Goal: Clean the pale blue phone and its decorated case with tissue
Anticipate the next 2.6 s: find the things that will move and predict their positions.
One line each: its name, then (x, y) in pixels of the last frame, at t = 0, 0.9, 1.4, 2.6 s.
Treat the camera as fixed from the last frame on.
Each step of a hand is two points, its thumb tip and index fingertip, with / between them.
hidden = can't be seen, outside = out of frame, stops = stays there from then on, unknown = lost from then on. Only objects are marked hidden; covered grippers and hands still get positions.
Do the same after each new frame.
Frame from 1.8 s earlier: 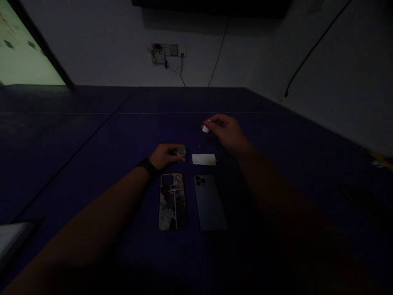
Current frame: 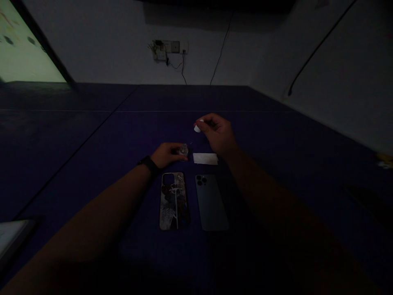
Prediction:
white dropper cap with pipette: (197, 128) (183, 144) stops
decorated phone case: (174, 200) (174, 200) (174, 200) (167, 180)
left hand: (188, 160)/(189, 151) (187, 162)/(186, 153) (154, 123)/(150, 119) (171, 164)/(182, 165)
right hand: (196, 122)/(197, 125) (204, 148)/(207, 149) (208, 154)/(211, 153) (215, 152)/(215, 151)

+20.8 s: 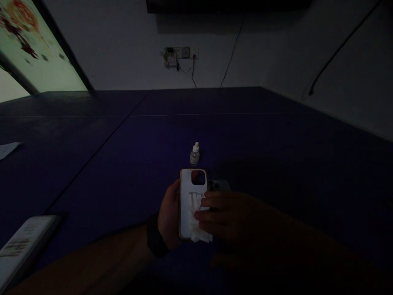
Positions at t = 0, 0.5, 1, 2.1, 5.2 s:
white tissue: (197, 217) (188, 218) (195, 215) (193, 203) (195, 206)
left hand: (185, 179)/(203, 189) (184, 179)/(204, 191) (182, 179)/(199, 188) (182, 182)/(198, 179) unknown
right hand: (209, 270)/(198, 229) (203, 272)/(190, 231) (202, 247)/(198, 231) (204, 224)/(193, 213) (191, 215)/(195, 218)

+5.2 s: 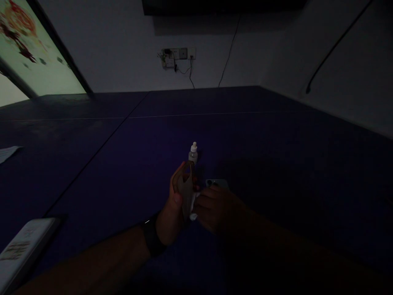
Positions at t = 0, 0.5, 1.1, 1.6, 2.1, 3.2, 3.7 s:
white tissue: (195, 206) (192, 215) (201, 200) (200, 187) (201, 183) (188, 207) (186, 217)
decorated phone case: hidden hidden (184, 191) (184, 201) (180, 198) (180, 202) hidden
right hand: (191, 215)/(194, 218) (193, 225)/(191, 222) (206, 199)/(199, 202) (208, 193)/(201, 193) (206, 192)/(198, 191) (189, 217)/(192, 221) (187, 224)/(192, 226)

